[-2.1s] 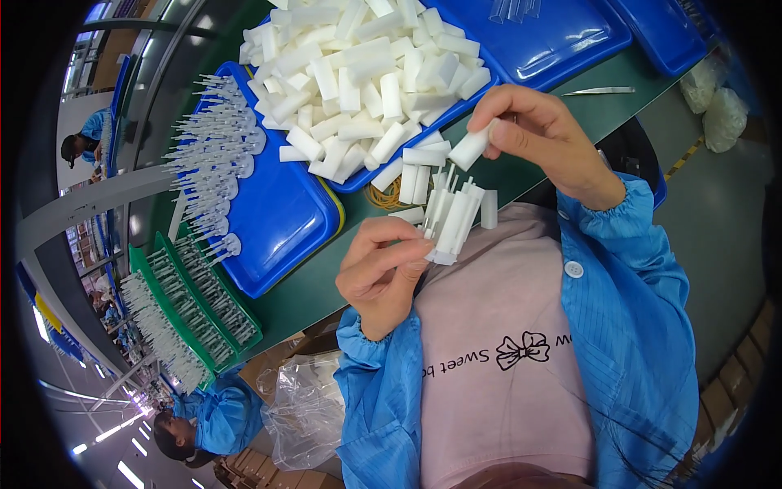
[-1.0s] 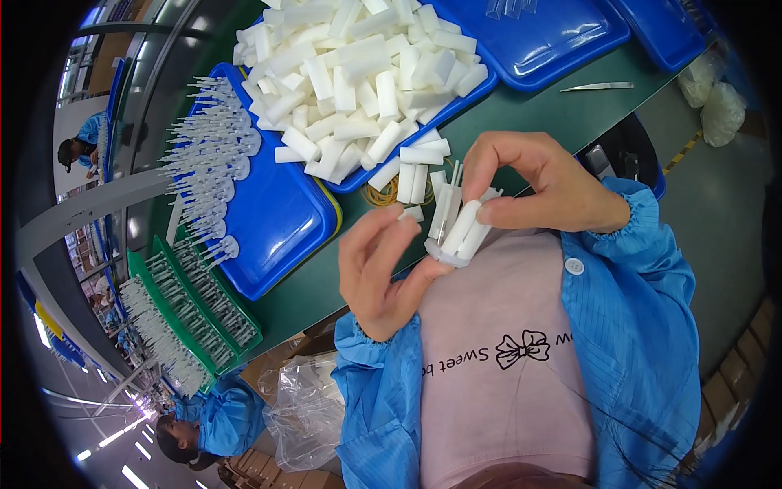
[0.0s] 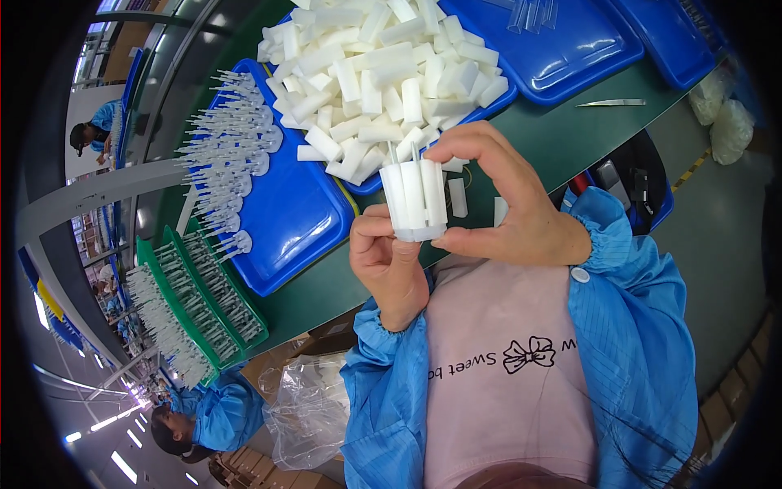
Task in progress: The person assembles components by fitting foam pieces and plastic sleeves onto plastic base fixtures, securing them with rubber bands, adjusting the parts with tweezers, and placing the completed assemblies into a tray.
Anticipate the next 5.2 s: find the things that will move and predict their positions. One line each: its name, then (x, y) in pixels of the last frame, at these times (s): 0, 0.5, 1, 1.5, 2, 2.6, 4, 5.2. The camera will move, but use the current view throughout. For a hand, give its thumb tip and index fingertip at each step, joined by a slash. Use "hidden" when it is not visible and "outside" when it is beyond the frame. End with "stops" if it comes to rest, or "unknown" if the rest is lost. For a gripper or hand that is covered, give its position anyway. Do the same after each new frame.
white pronged plastic base fixture: (415, 204) (379, 205) (471, 248) (472, 248) (483, 257) (481, 268) (432, 203) (436, 213)
white foam piece: (500, 210) (501, 214) (495, 158) (481, 185) (498, 209) (488, 264) hidden hidden
clear plastic sleeve: hidden hidden hidden hidden hidden hidden (531, 43) (510, 148)
left hand: (404, 234)/(394, 229) (356, 233)/(350, 220) (459, 286)/(464, 272) (457, 287)/(469, 273) (463, 299)/(482, 287) (471, 308)/(487, 307) (398, 203)/(425, 162) (399, 215)/(440, 168)
right hand: (447, 242)/(432, 158) (517, 219)/(502, 211) (498, 130)/(486, 141) (491, 173)/(477, 178) (503, 190)/(506, 194) (503, 248)/(501, 237) (547, 52)/(518, 26) (525, 158)/(515, 138)

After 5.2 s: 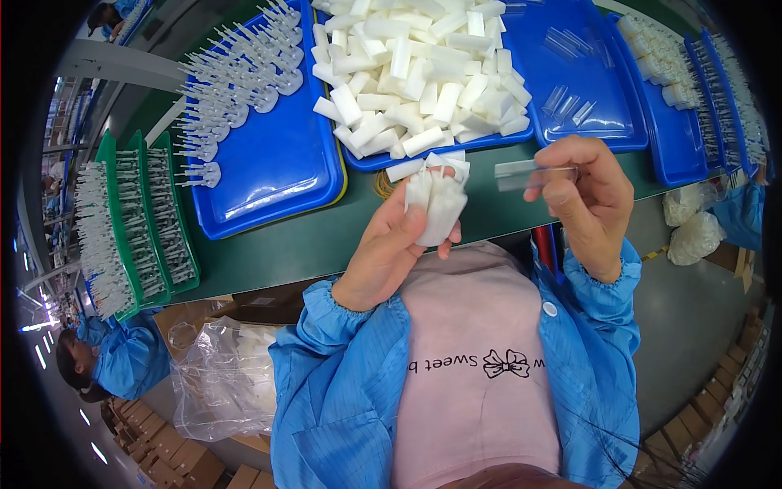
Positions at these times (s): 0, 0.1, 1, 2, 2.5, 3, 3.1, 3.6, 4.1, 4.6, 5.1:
white pronged plastic base fixture: (435, 209) (436, 213) (434, 221) (433, 214) (426, 210) (436, 204) (434, 204) (437, 217) (443, 200) (452, 191) (442, 186)
clear plastic sleeve: (533, 175) (517, 189) (508, 213) (502, 157) (484, 193) (490, 205) (490, 206) (484, 201) (479, 187) (474, 148) (434, 172)
left hand: (406, 197)/(448, 171) (412, 200)/(446, 175) (400, 180)/(461, 182) (393, 179)/(449, 171) (377, 186)/(424, 155) (391, 188)/(422, 159) (391, 191)/(419, 161) (418, 210)/(431, 177) (413, 182)/(437, 155) (407, 172)/(444, 140) (439, 181)/(453, 143)
right hand: (543, 188)/(539, 169) (535, 190)/(528, 169) (504, 214)/(474, 168) (510, 163)/(510, 133) (484, 194)/(492, 169) (494, 210)/(508, 180) (492, 217)/(508, 185) (483, 202)/(495, 175) (484, 199)/(474, 163) (443, 228)/(484, 123) (454, 224)/(443, 156)

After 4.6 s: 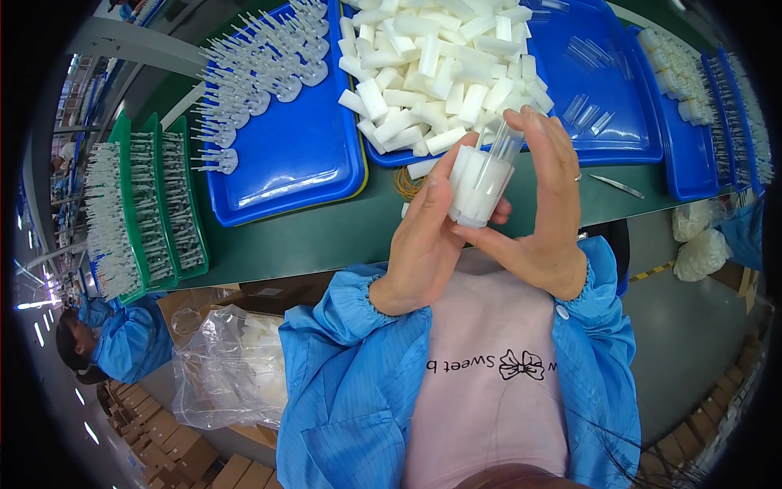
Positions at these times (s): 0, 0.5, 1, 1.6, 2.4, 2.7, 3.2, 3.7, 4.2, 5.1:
white pronged plastic base fixture: (478, 189) (468, 184) (470, 183) (463, 181) (482, 199) (488, 211) (479, 216) (460, 213) (451, 219) (481, 199)
clear plastic sleeve: (502, 149) (461, 170) (455, 173) (446, 164) hidden hidden hidden hidden hidden hidden
clear plastic sleeve: (602, 122) (602, 122) (602, 122) (595, 120) (595, 188) (577, 191) (550, 216) (521, 215) (513, 224) (546, 182)
left hand: (435, 168)/(471, 140) (467, 179)/(479, 143) (449, 181)/(470, 146) (422, 169)/(460, 146) (491, 228)/(473, 170) (503, 249)/(484, 184) (495, 248)/(486, 200) (470, 235)/(468, 190) (461, 233)/(460, 207) (450, 226)/(428, 141)
right hand: (465, 226)/(515, 125) (477, 223)/(473, 154) (602, 118)/(608, 112) (581, 129)/(581, 105) (587, 205)/(590, 172) (568, 205)/(584, 168) (537, 220)/(563, 204) (528, 234)/(536, 205) (517, 244)/(525, 212) (557, 193)/(545, 152)

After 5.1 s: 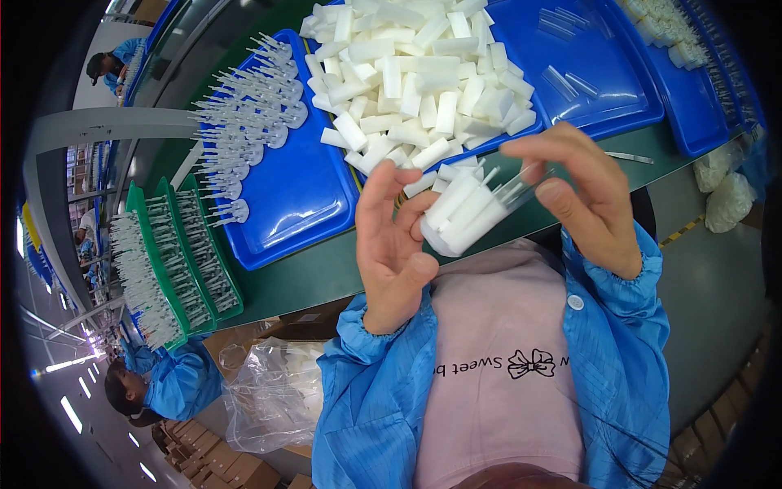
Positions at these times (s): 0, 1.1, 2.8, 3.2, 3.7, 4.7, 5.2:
white pronged plastic base fixture: (462, 215) (486, 218) (481, 204) (489, 201) stops
clear plastic sleeve: (517, 189) (498, 235) hidden hidden hidden hidden hidden
clear plastic sleeve: (582, 84) (582, 84) (548, 165) (541, 166) (530, 183) (510, 221) (501, 218)
left hand: (432, 251)/(402, 168) (469, 268)/(448, 200) (473, 245)/(445, 198) (481, 239)/(464, 186) (485, 247)/(481, 197) (478, 246)/(458, 192) (478, 244)/(460, 196)
right hand: (537, 195)/(516, 154) (515, 248)/(531, 221) (559, 158)/(561, 114) (541, 170)/(549, 132) (538, 191)/(542, 150) (535, 222)/(545, 205) (523, 214)/(530, 197)

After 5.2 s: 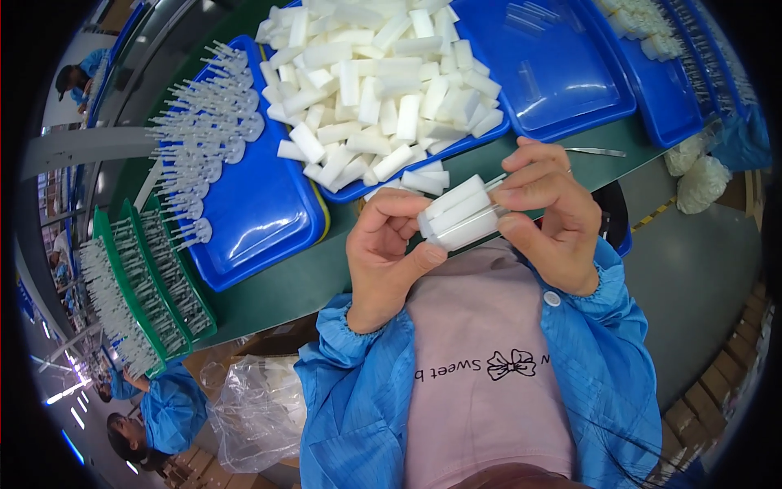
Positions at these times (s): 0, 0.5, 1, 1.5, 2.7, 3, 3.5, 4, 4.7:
white pronged plastic base fixture: (459, 215) (455, 201) (456, 203) (458, 203) (466, 218) (472, 218) (461, 218) (471, 202) (472, 218)
clear plastic sleeve: (470, 229) (464, 215) (472, 212) (473, 212) hidden hidden hidden hidden hidden
clear plastic sleeve: (530, 82) (531, 81) (534, 141) (514, 166) (512, 202) (513, 232) (518, 229) (526, 198) (482, 238)
left hand: (447, 255)/(426, 206) (434, 236)/(409, 189) (449, 247)/(414, 209) (449, 245)/(434, 198) (460, 256)/(456, 218) (460, 260)/(461, 224) (456, 251)/(438, 221) (443, 229)/(429, 171) (451, 259)/(421, 202)
right hand: (494, 222)/(501, 204) (534, 86)/(544, 73) (557, 132)/(537, 127) (530, 160)/(518, 153) (535, 194)/(525, 178) (545, 245)/(538, 221) (537, 234)/(533, 203) (544, 205)/(558, 169) (506, 247)/(524, 219)

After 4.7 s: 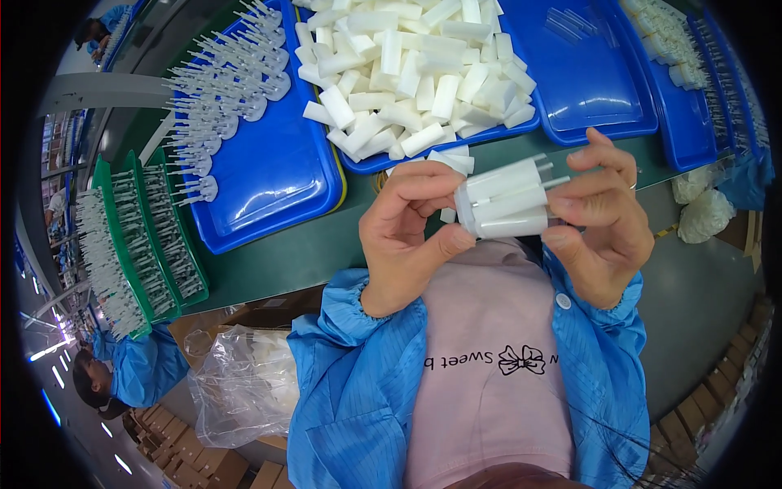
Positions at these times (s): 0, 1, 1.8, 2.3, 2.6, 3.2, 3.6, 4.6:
white pronged plastic base fixture: (502, 202) (492, 186) (490, 195) (493, 192) (504, 208) (489, 193) (495, 222) (474, 236)
clear plastic sleeve: (513, 222) (504, 204) hidden hidden hidden hidden hidden hidden
clear plastic sleeve: hidden (563, 37) (566, 168) (570, 189) (572, 194) (560, 183) (525, 190) (476, 227)
left hand: (475, 241)/(452, 179) (465, 219)/(455, 163) (472, 240)/(449, 184) (480, 232)/(469, 164) (485, 253)/(495, 196) (480, 238)/(464, 165) (489, 210)/(505, 186) (479, 202)/(508, 198)
right hand: (532, 236)/(555, 209) (575, 41)/(574, 26) (567, 191)/(577, 117) (564, 212)/(579, 164) (563, 220)/(580, 172) (568, 196)/(560, 144) (534, 198)/(543, 132) (474, 263)/(465, 197)

